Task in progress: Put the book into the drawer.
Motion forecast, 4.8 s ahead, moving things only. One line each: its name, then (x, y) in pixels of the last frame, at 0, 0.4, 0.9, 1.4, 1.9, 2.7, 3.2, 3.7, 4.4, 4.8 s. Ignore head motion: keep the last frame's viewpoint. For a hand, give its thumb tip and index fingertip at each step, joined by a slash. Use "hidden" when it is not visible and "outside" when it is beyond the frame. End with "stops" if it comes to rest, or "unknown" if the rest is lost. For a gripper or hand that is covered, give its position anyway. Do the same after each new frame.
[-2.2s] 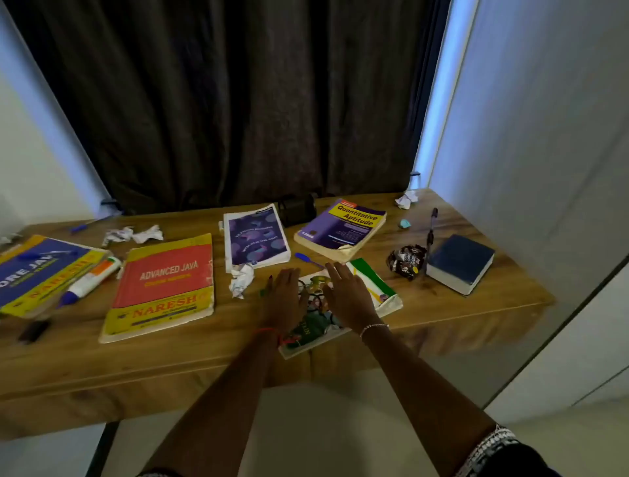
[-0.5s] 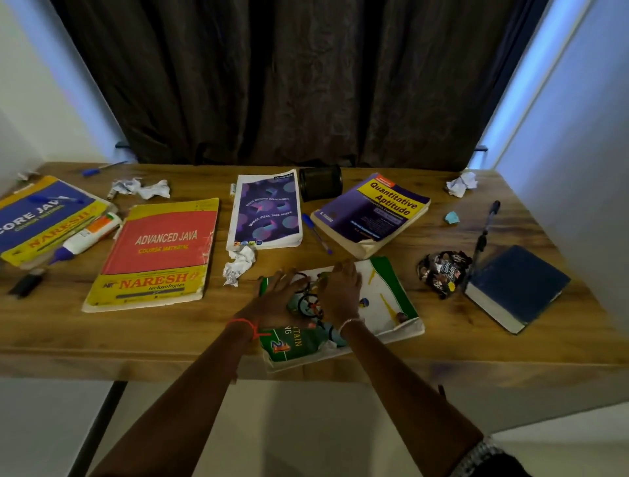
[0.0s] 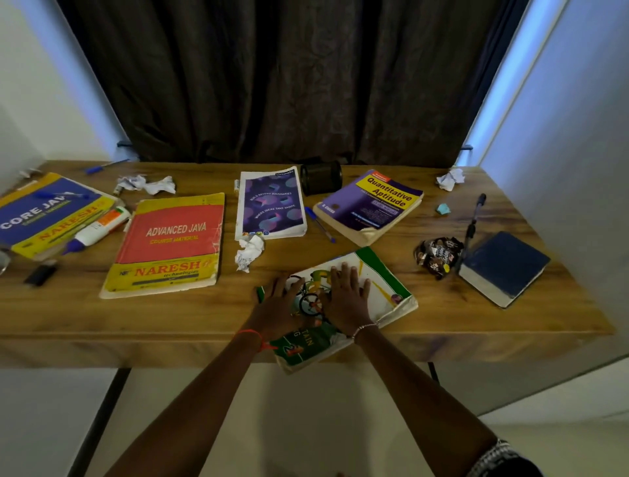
green Mountain Biking notebook: (332, 307) (302, 311) (300, 302) (318, 283) (289, 227) (270, 205) stops
left hand: (327, 322)/(303, 277) (292, 326)/(264, 295) (267, 299)/(258, 298) (288, 265)/(295, 258) (258, 217)/(260, 220) (249, 188)/(245, 186) (256, 190)/(254, 194) (295, 266)/(291, 267) (354, 432)/(362, 440) (321, 425)/(348, 425)
right hand: (322, 288)/(335, 264) (286, 296)/(288, 270) (322, 281)/(357, 271) (341, 260)/(346, 267) (320, 216)/(315, 210) (290, 190)/(299, 185) (293, 199)/(295, 195) (338, 250)/(335, 249) (411, 416)/(396, 434) (440, 426)/(398, 430)

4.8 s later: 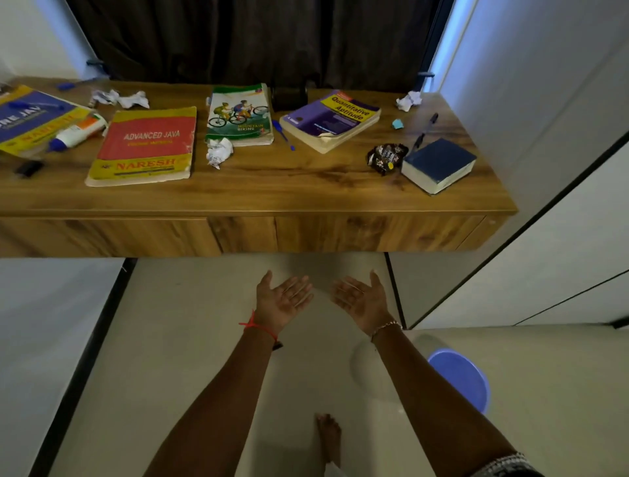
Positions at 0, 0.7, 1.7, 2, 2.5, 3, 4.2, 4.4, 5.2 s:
green Mountain Biking notebook: (239, 114) (239, 114) (239, 114) (239, 114) (239, 114) (239, 114) (237, 108) (234, 90) (264, 228)
wooden desk drawer: (354, 234) (336, 248) (346, 285) (351, 298) (339, 294) stops
left hand: (276, 270)/(300, 278) (264, 239)/(284, 240) (255, 379)/(280, 373) (247, 439)/(281, 423) (314, 468)/outside (257, 341)/(266, 361) (216, 110)/(218, 111) (211, 82)/(213, 82) (227, 264)/(240, 251)
right hand: (368, 269)/(339, 280) (379, 245)/(357, 240) (413, 376)/(380, 363) (421, 429)/(388, 417) (352, 456)/(347, 470) (274, 314)/(273, 324) (259, 123)/(274, 126) (260, 105)/(271, 108) (291, 226)/(290, 218)

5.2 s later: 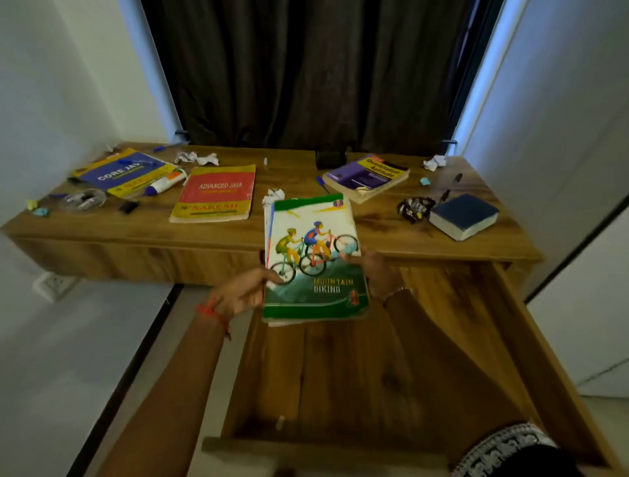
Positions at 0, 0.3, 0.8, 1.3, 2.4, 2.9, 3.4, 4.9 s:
green Mountain Biking notebook: (313, 258) (328, 343) (311, 327) (308, 337) (285, 306) stops
blue capped ballpoint pen: (136, 163) (136, 163) (136, 163) (136, 163) (136, 163) (136, 163) (131, 160) (145, 152)
left hand: (284, 284)/(294, 274) (305, 356)/(305, 351) (290, 347)/(290, 333) (293, 353)/(295, 353) (119, 230)/(123, 231) (90, 200)/(91, 199) (99, 165)/(103, 170) (104, 166)/(91, 167)
right hand: (336, 257)/(334, 251) (347, 347)/(350, 345) (329, 332)/(338, 319) (337, 341)/(340, 328) (189, 227)/(190, 236) (152, 189)/(144, 194) (143, 160)/(145, 164) (145, 165)/(157, 164)

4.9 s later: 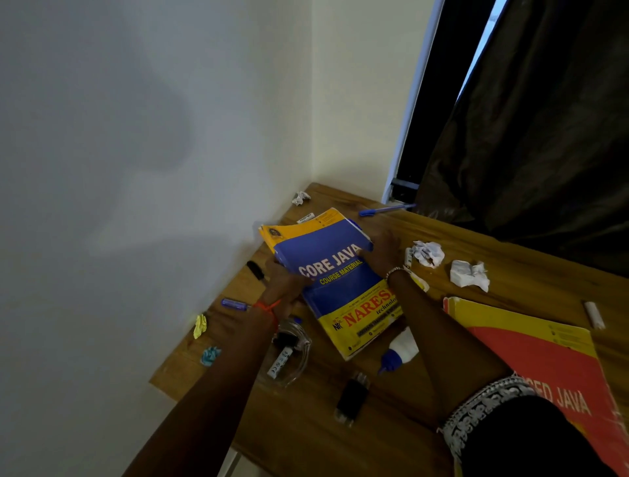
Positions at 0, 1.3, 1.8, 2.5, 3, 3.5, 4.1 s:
blue and yellow Core Java book: (336, 278) (400, 440) outside hidden hidden outside outside
blue capped ballpoint pen: (360, 231) hidden (372, 246) stops
left hand: (314, 277)/(288, 260) outside/(310, 393) outside unknown
right hand: (354, 251)/(366, 246) (495, 465)/(470, 412) unknown

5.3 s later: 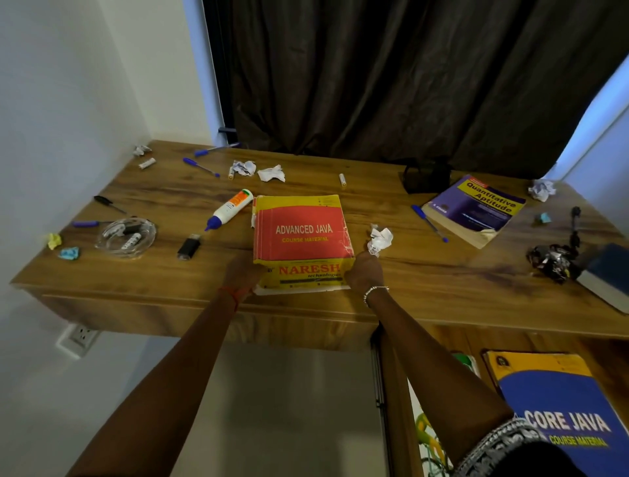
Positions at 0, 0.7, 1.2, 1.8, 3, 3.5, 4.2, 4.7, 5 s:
red and yellow Advanced Java book: (302, 241) (302, 285) (345, 333) (506, 409) (470, 418) stops
purple Quantitative Aptitude book: (474, 208) (474, 208) (474, 208) (474, 208) (474, 208) (474, 208) (477, 212) (487, 209) (508, 212)
left hand: (268, 264)/(268, 272) (284, 319)/(286, 308) outside/(394, 399) outside (558, 357)/(564, 370) (488, 247)/(477, 239) (456, 204)/(448, 206) (482, 191)/(483, 194) (516, 199)/(517, 198)
right hand: (352, 269)/(359, 262) (356, 324)/(354, 326) (432, 368)/(409, 356) outside (618, 350)/(613, 357) (523, 253)/(522, 260) (490, 227)/(489, 227) (502, 230)/(496, 231) (527, 237)/(515, 236)

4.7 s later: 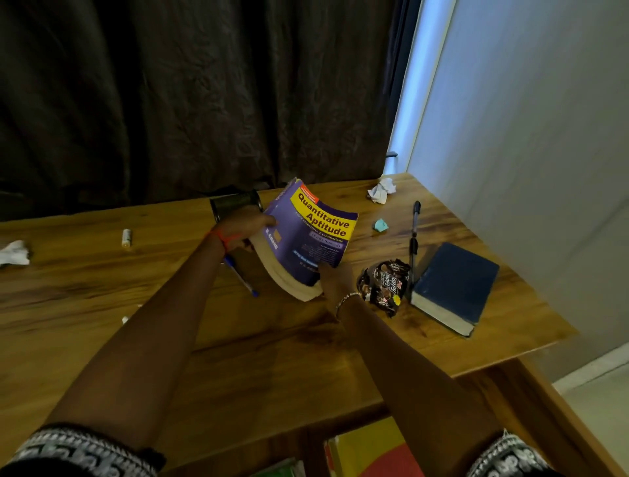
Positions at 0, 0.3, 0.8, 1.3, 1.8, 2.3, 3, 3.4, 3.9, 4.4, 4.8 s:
purple Quantitative Aptitude book: (305, 236) (303, 246) outside outside outside stops
small thick dark blue book: (455, 287) (455, 287) (455, 287) (455, 287) (455, 287) (462, 285) (488, 355) (507, 474) outside outside outside
left hand: (277, 221)/(277, 225) (275, 239)/(264, 242) outside outside (429, 475)/outside (459, 301)/(452, 294) (473, 386)/(461, 388) outside outside outside outside
right hand: (318, 263)/(317, 262) (327, 276)/(317, 276) (450, 466)/(436, 445) outside (510, 373)/(517, 408) (472, 301)/(480, 314) (523, 398)/(527, 389) outside outside outside outside

